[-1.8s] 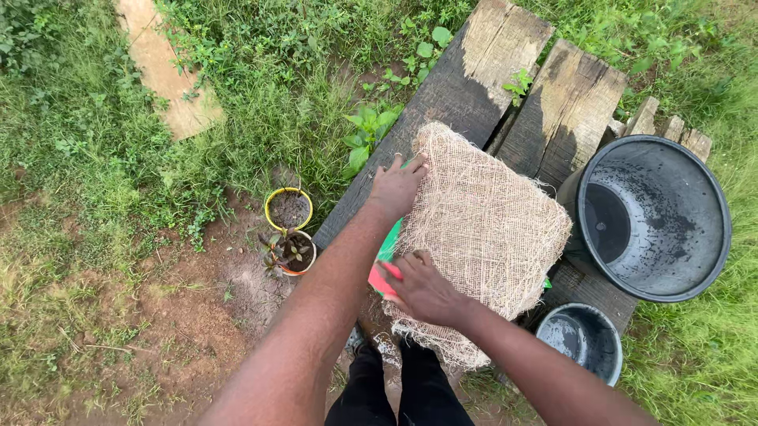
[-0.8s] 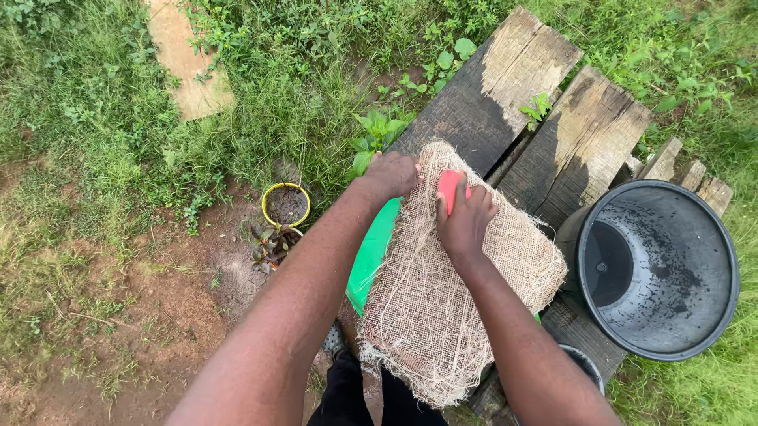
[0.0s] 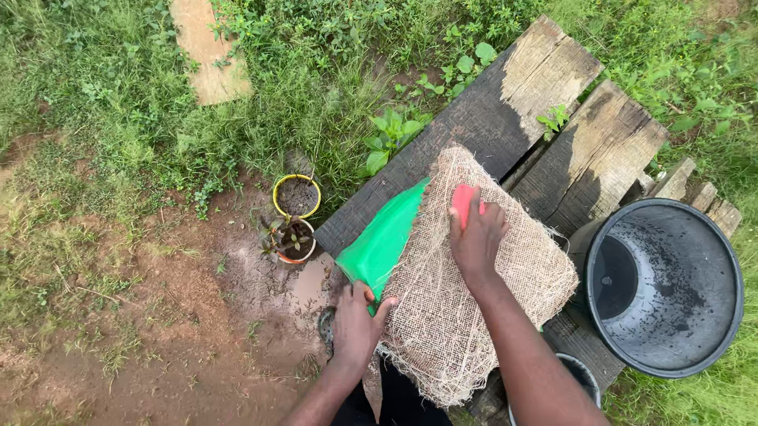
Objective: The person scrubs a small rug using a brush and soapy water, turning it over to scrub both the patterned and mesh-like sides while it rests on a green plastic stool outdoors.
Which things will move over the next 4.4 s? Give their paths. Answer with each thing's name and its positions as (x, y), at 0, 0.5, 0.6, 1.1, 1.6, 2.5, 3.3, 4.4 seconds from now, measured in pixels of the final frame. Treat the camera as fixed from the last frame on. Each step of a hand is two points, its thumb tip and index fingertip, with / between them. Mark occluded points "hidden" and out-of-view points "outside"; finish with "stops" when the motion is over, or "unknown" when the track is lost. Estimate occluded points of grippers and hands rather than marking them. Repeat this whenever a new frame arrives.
small beige mesh-backed rug: (471, 278) (472, 280) (471, 279) (464, 276) (460, 286) (454, 286) (462, 282) (458, 278)
red scrub brush: (465, 205) (417, 272) (405, 280) (435, 290) (482, 305) (424, 261) (472, 264) (544, 296)
left hand: (393, 296)/(371, 296) (392, 298)/(374, 290) (391, 303)/(373, 292) (379, 321)/(369, 298) (357, 303)/(376, 281) (346, 287)/(368, 285) (378, 293)/(377, 271) (400, 279)/(378, 267)
right hand: (443, 216)/(467, 192) (418, 277)/(438, 249) (407, 290)/(421, 258) (429, 302)/(450, 281) (448, 310)/(479, 292) (404, 273)/(427, 244) (436, 270)/(461, 250) (539, 293)/(541, 293)

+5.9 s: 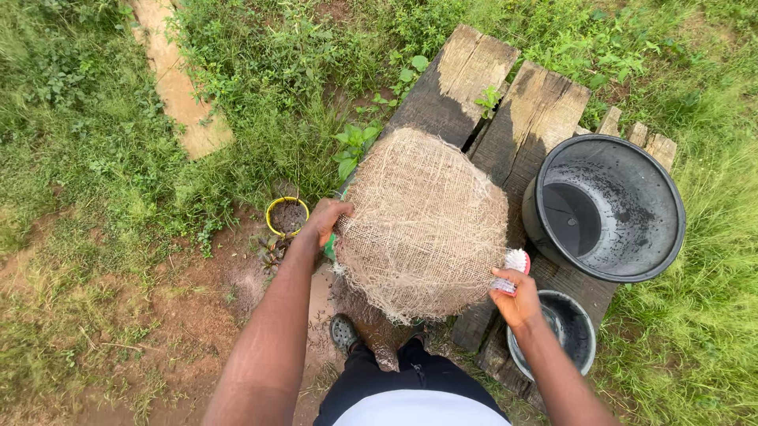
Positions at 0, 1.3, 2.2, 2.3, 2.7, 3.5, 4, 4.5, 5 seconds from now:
small beige mesh-backed rug: (420, 225) (406, 215) (416, 209) (417, 204) (424, 201) (424, 217) (435, 227) (430, 222) (430, 215)
red scrub brush: (512, 271) (367, 199) (401, 158) (352, 192) (357, 193) (364, 182) (371, 173) (388, 163) (358, 199)
left hand: (354, 215)/(353, 216) (357, 255)/(331, 214) (365, 251)/(335, 209) (361, 250)/(336, 213) (353, 251)/(349, 218) (378, 164)/(390, 160) (396, 157)/(400, 162) (395, 155)/(398, 160) (387, 158)/(402, 158)
right hand: (496, 272)/(502, 269) (368, 211)/(379, 176) (383, 177)/(399, 151) (358, 197)/(368, 173) (366, 198)/(376, 170) (360, 194)/(379, 167) (367, 191)/(371, 165) (374, 177)/(382, 159) (352, 207)/(366, 192)

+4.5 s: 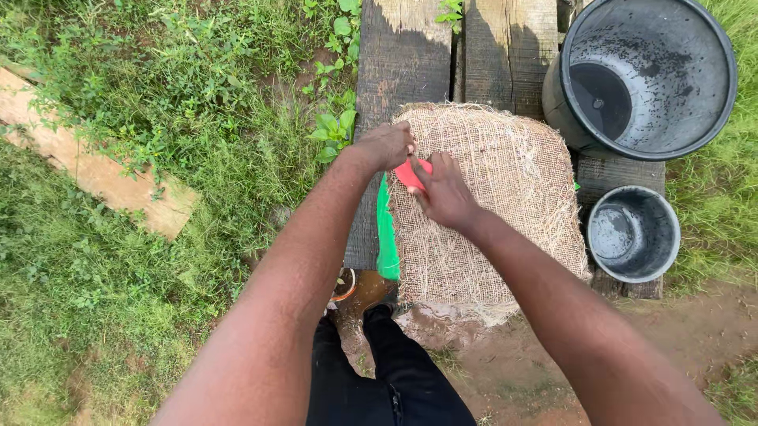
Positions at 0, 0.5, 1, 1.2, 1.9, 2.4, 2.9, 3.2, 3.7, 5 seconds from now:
red scrub brush: (413, 174) (402, 231) (400, 246) (449, 209) (399, 174) (427, 157) (428, 199) (439, 202) (388, 273) (539, 281)
left hand: (408, 153)/(410, 154) (401, 161)/(414, 150) (401, 190)/(419, 137) (401, 186)/(421, 142) (409, 147)/(422, 145) (409, 147)/(419, 138) (402, 157)/(417, 146) (398, 166)/(420, 144) (403, 191)/(413, 171) (364, 186)/(367, 182)
right hand: (407, 199)/(402, 172) (401, 245)/(404, 217) (410, 251)/(414, 221) (427, 231)/(440, 203) (398, 193)/(397, 168) (415, 182)/(415, 151) (413, 216)/(425, 190) (423, 228)/(432, 201) (381, 285)/(393, 254) (552, 285)/(538, 263)

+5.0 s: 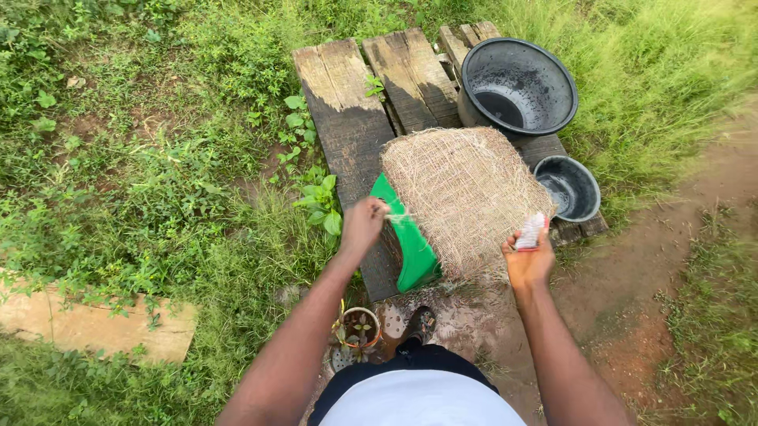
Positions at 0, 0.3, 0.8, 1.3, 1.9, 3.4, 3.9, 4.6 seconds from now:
small beige mesh-backed rug: (464, 201) (458, 193) (458, 193) (450, 215) (465, 209) (459, 206) (461, 211) (464, 204)
red scrub brush: (529, 232) (499, 235) (471, 233) (546, 221) (517, 171) (523, 237) (550, 212) (542, 194)
left hand: (380, 214)/(380, 212) (385, 233)/(380, 202) (467, 236)/(465, 230) (379, 236)/(365, 211) (506, 247)/(462, 198) (513, 242)/(467, 197) (515, 251)/(467, 203) (419, 270)/(416, 282)
right hand: (539, 229)/(522, 221) (518, 235)/(499, 222) (490, 233)/(473, 221) (561, 218)/(548, 210) (519, 180)/(510, 160) (534, 237)/(518, 217) (544, 222)/(544, 197) (545, 195)/(537, 184)

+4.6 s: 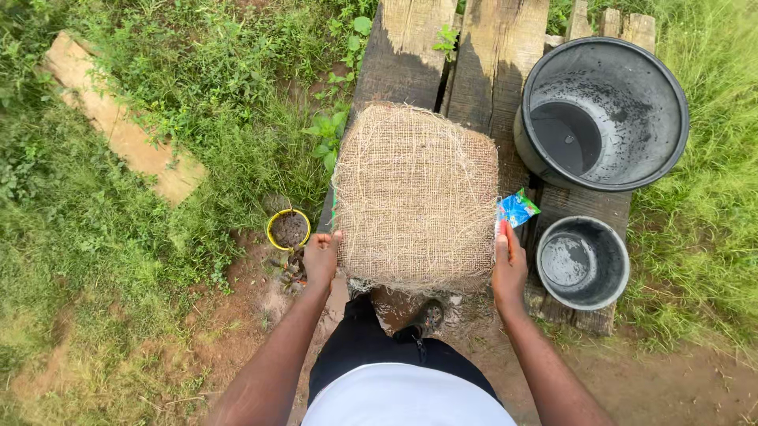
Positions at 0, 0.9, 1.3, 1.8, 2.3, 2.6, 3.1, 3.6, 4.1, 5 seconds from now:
small beige mesh-backed rug: (415, 198) (399, 189) (400, 183) (396, 184) (396, 180) (397, 180) (396, 183) (399, 183) stops
red scrub brush: (502, 237) (433, 246) (428, 255) (465, 199) (488, 176) (483, 183) (500, 172) (448, 240) (459, 214) (496, 156)
left hand: (337, 233)/(330, 242) (429, 273)/(398, 211) (431, 273)/(397, 210) (431, 274)/(395, 210) (429, 273)/(395, 209) (430, 274)/(395, 209) (432, 270)/(398, 207) stops
right hand: (500, 239)/(507, 224) (437, 255)/(437, 224) (443, 248)/(432, 223) (464, 212)/(456, 188) (469, 200)/(470, 174) (480, 201)/(472, 176) (481, 199)/(478, 175) (461, 237)/(444, 217) (465, 220)/(445, 201) (477, 186)/(466, 164)

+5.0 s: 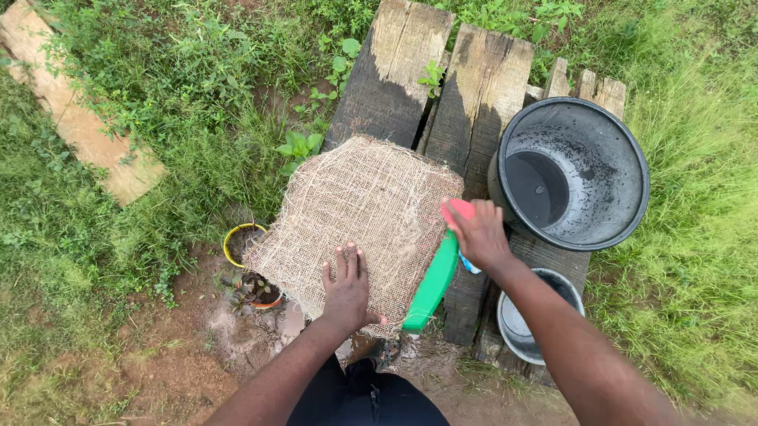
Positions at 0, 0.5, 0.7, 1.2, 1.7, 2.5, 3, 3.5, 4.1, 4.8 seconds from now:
small beige mesh-backed rug: (358, 233) (355, 229) (357, 229) (355, 236) (356, 239) (370, 243) (355, 231) (362, 226) stops
red scrub brush: (458, 214) (452, 221) (414, 295) (463, 219) (440, 290) (454, 283) (445, 247) (451, 232) (441, 238) (425, 220)
left hand: (384, 324)/(357, 251) (384, 322)/(357, 247) (384, 323)/(357, 248) (383, 322)/(356, 251) (398, 333)/(391, 299) (368, 364)/(368, 337) (384, 310)/(400, 239) (389, 310)/(400, 236) (389, 312)/(398, 237) (395, 284)/(397, 242)
right hand: (436, 242)/(428, 218) (437, 250)/(431, 223) (420, 299)/(398, 281) (454, 234)/(452, 209) (443, 300)/(457, 275) (448, 289)/(459, 265) (443, 263)/(436, 233) (435, 256)/(433, 227) (440, 252)/(433, 226) (430, 228)/(425, 204)

